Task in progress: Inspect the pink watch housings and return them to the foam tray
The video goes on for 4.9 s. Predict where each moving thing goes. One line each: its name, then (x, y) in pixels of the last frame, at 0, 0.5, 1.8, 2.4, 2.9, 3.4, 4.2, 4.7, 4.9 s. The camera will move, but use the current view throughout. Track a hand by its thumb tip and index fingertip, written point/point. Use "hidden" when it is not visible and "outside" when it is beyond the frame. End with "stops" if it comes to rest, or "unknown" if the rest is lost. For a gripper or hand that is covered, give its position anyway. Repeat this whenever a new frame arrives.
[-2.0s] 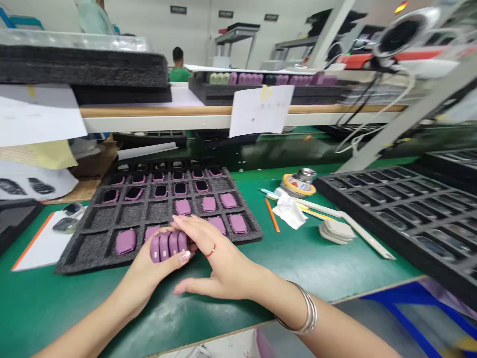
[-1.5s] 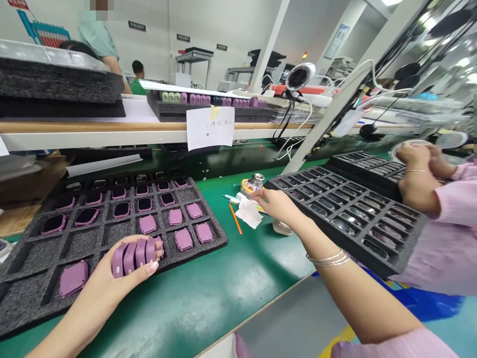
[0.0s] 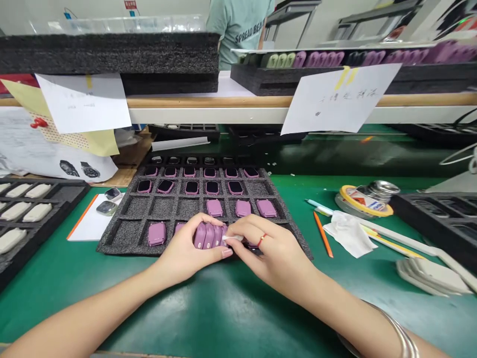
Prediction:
pink watch housing: (224, 236) (225, 237) hidden hidden (226, 245) (223, 242) (223, 249) (225, 249) (227, 259)
pink watch housing: (217, 236) (218, 236) (216, 239) (216, 238) (216, 242) (213, 241) (213, 247) (215, 249) (217, 258)
pink watch housing: (209, 236) (210, 235) (209, 238) (208, 237) (207, 241) (203, 241) (203, 246) (204, 247) (206, 259)
pink watch housing: (200, 236) (201, 235) (203, 239) (202, 238) (197, 242) (194, 241) (194, 245) (195, 247) (194, 260)
white cleaning cloth: (350, 234) (350, 234) (350, 234) (350, 234) (345, 230) (341, 227) (221, 227) (314, 230) (314, 230)
small white wipe pad: (226, 239) (225, 232) (218, 241) (220, 241) (303, 209) (306, 240) stops
left hand: (234, 251)/(221, 229) (234, 250)/(221, 229) (238, 255)/(226, 233) (239, 255)/(224, 232) (232, 266)/(219, 231) (227, 260)/(216, 232) (233, 269)/(209, 247) (231, 271)/(215, 241) (234, 284)/(220, 245)
right hand: (229, 238)/(224, 241) (232, 232)/(228, 238) (232, 237)/(222, 241) (229, 236)/(221, 238) (297, 208)/(307, 208) (335, 223)/(344, 235) (231, 216)/(228, 221) (297, 188)/(301, 200) (254, 205)/(250, 205)

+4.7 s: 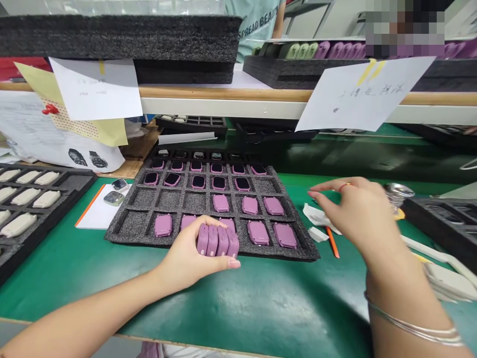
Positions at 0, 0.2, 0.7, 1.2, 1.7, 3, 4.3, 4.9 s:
pink watch housing: (233, 243) (236, 251) (239, 264) (244, 268) (244, 265) (249, 246) (220, 236) (227, 246)
pink watch housing: (223, 242) (226, 250) (227, 263) (232, 266) (232, 263) (225, 240) (210, 237) (217, 244)
pink watch housing: (212, 240) (214, 251) (215, 264) (220, 266) (219, 263) (211, 241) (201, 237) (206, 243)
pink watch housing: (203, 239) (203, 251) (202, 265) (208, 268) (207, 264) (198, 243) (193, 235) (196, 241)
small white wipe pad: (318, 235) (318, 235) (318, 235) (318, 235) (318, 235) (318, 235) hidden (297, 221)
left hand: (240, 264)/(223, 234) (242, 276)/(230, 237) (235, 273)/(237, 251) (236, 271)/(239, 252) (239, 277)/(239, 250) (239, 260)/(231, 225) (236, 247)/(220, 224) (235, 264)/(226, 236)
right hand: (309, 186)/(312, 197) (265, 199)/(260, 200) (241, 212)/(209, 219) (241, 239)/(212, 220) (242, 225)/(212, 219) (239, 260)/(241, 229) (282, 219)/(268, 217) (292, 222)/(277, 208)

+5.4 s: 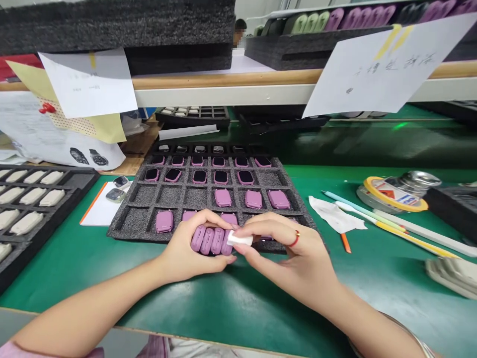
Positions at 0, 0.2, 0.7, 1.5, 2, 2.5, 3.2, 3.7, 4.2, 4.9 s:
pink watch housing: (227, 242) (230, 240) (228, 240) (228, 245) (229, 251) (233, 252) (250, 258) (252, 259) (228, 252) (226, 255)
pink watch housing: (218, 241) (219, 241) (217, 241) (217, 244) (217, 250) (220, 252) (237, 254) (239, 257) (212, 250) (207, 253)
pink watch housing: (207, 240) (209, 241) (208, 240) (206, 243) (205, 250) (208, 258) (224, 251) (227, 254) (202, 251) (199, 252)
pink watch housing: (198, 239) (199, 240) (199, 238) (196, 241) (194, 250) (196, 260) (212, 251) (214, 253) (192, 249) (191, 249)
small white wipe pad: (240, 239) (235, 247) (230, 241) (289, 192) (327, 234) stops
left hand: (233, 261)/(228, 233) (230, 259)/(228, 233) (232, 257)/(226, 233) (237, 265)/(225, 234) (238, 274)/(230, 237) (241, 276)/(234, 239) (250, 289)/(247, 242) (252, 295)/(244, 242) (222, 239)/(237, 236) (209, 241)/(237, 237)
right hand: (240, 242)/(236, 242) (239, 244)/(235, 247) (239, 239)/(235, 244) (288, 191)/(287, 192) (303, 180)/(296, 185) (204, 281)/(204, 205) (214, 266)/(228, 199) (218, 265)/(228, 203) (225, 268)/(226, 231) (276, 228)/(279, 229)

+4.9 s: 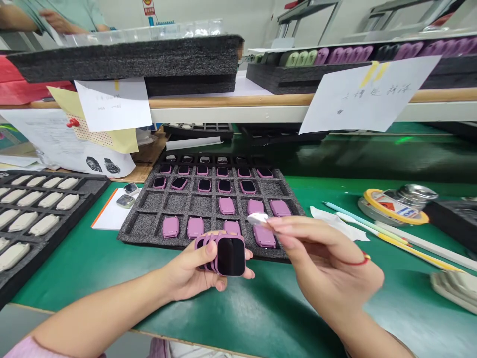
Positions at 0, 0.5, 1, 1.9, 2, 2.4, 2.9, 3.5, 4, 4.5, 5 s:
pink watch housing: (231, 256) (232, 254) (237, 255) (196, 203) stops
pink watch housing: (214, 254) (215, 254) (218, 249) (219, 258) (220, 253) (211, 244) (213, 250) (214, 254) (216, 253) stops
pink watch housing: (206, 253) (208, 253) (209, 250) (207, 258) (205, 254) (196, 248) (198, 253) (196, 255) (200, 256) (203, 253) (199, 259)
pink watch housing: (199, 250) (201, 250) (201, 250) (197, 258) (196, 257) (189, 253) (190, 256) (189, 258) (192, 258) (195, 252) (191, 260)
left hand: (216, 242)/(240, 241) (220, 248)/(238, 241) (218, 230)/(234, 237) (222, 244)/(234, 251) (215, 228)/(231, 241) (206, 218)/(220, 239) (206, 222)/(227, 246) (208, 225)/(233, 246) (208, 226)/(228, 245) (217, 234)/(226, 256) (210, 228)/(229, 247)
right hand: (276, 233)/(277, 232) (256, 279)/(237, 275) (228, 274)/(235, 232) (194, 208)/(192, 194) (202, 202)/(201, 188) (211, 260)/(221, 258) (215, 270)/(228, 245) (272, 208)/(277, 205) (250, 277)/(217, 271) (209, 276)/(210, 232) (218, 269)/(211, 232)

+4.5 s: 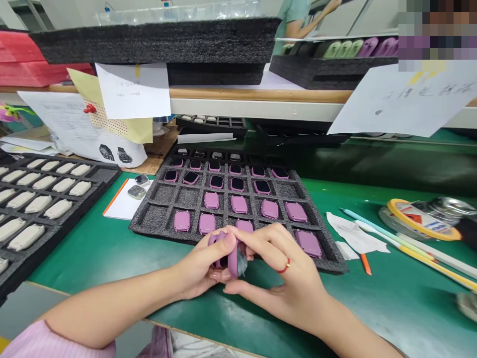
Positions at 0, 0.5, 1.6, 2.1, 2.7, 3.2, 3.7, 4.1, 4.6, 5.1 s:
pink watch housing: (234, 256) (237, 253) (286, 190) stops
pink watch housing: (221, 251) (216, 256) (228, 241) (234, 247) (236, 249) (232, 254) (234, 248) (190, 195) (187, 196) (187, 196)
pink watch housing: (213, 249) (209, 256) (211, 251) (215, 253) (216, 254) (218, 256) (216, 254) (235, 271) (230, 244) (233, 240)
left hand: (240, 232)/(245, 255) (232, 226)/(248, 246) (222, 213)/(235, 242) (229, 216)/(253, 237) (231, 218)/(251, 239) (236, 227)/(244, 248) (230, 214)/(242, 243) (269, 287)/(250, 289) (225, 210)/(245, 241) (226, 210)/(244, 235)
right hand: (227, 274)/(231, 229) (236, 267)/(235, 229) (231, 258)/(238, 259) (284, 214)/(283, 222) (264, 261)/(259, 259) (228, 274)/(232, 240) (232, 261)/(229, 230) (186, 204)/(187, 190) (228, 241)/(238, 224) (245, 231)/(248, 239)

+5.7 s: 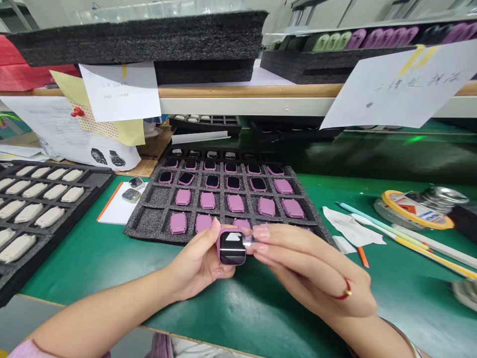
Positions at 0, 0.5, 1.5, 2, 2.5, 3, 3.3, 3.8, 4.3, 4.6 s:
pink watch housing: (232, 248) (231, 244) (216, 206) (149, 221) stops
stack of pink watch housings: hidden hidden hidden hidden (197, 171) (229, 174) (234, 178) (259, 180) (242, 248) (248, 254)
left hand: (223, 216)/(247, 234) (225, 218)/(245, 235) (242, 251)/(242, 267) (255, 302)/(259, 304) (254, 307)/(256, 307) (250, 308)/(257, 311) (249, 310)/(259, 312) (256, 309)/(255, 308) (220, 225)/(243, 237) (228, 232)/(244, 239)
right hand: (260, 251)/(253, 249) (241, 266)/(232, 266) (209, 217)/(207, 194) (152, 194)/(160, 183) (193, 176)/(193, 169) (222, 180)/(221, 173) (230, 184)/(229, 175) (255, 190)/(249, 177) (223, 262)/(231, 209) (229, 264)/(241, 205)

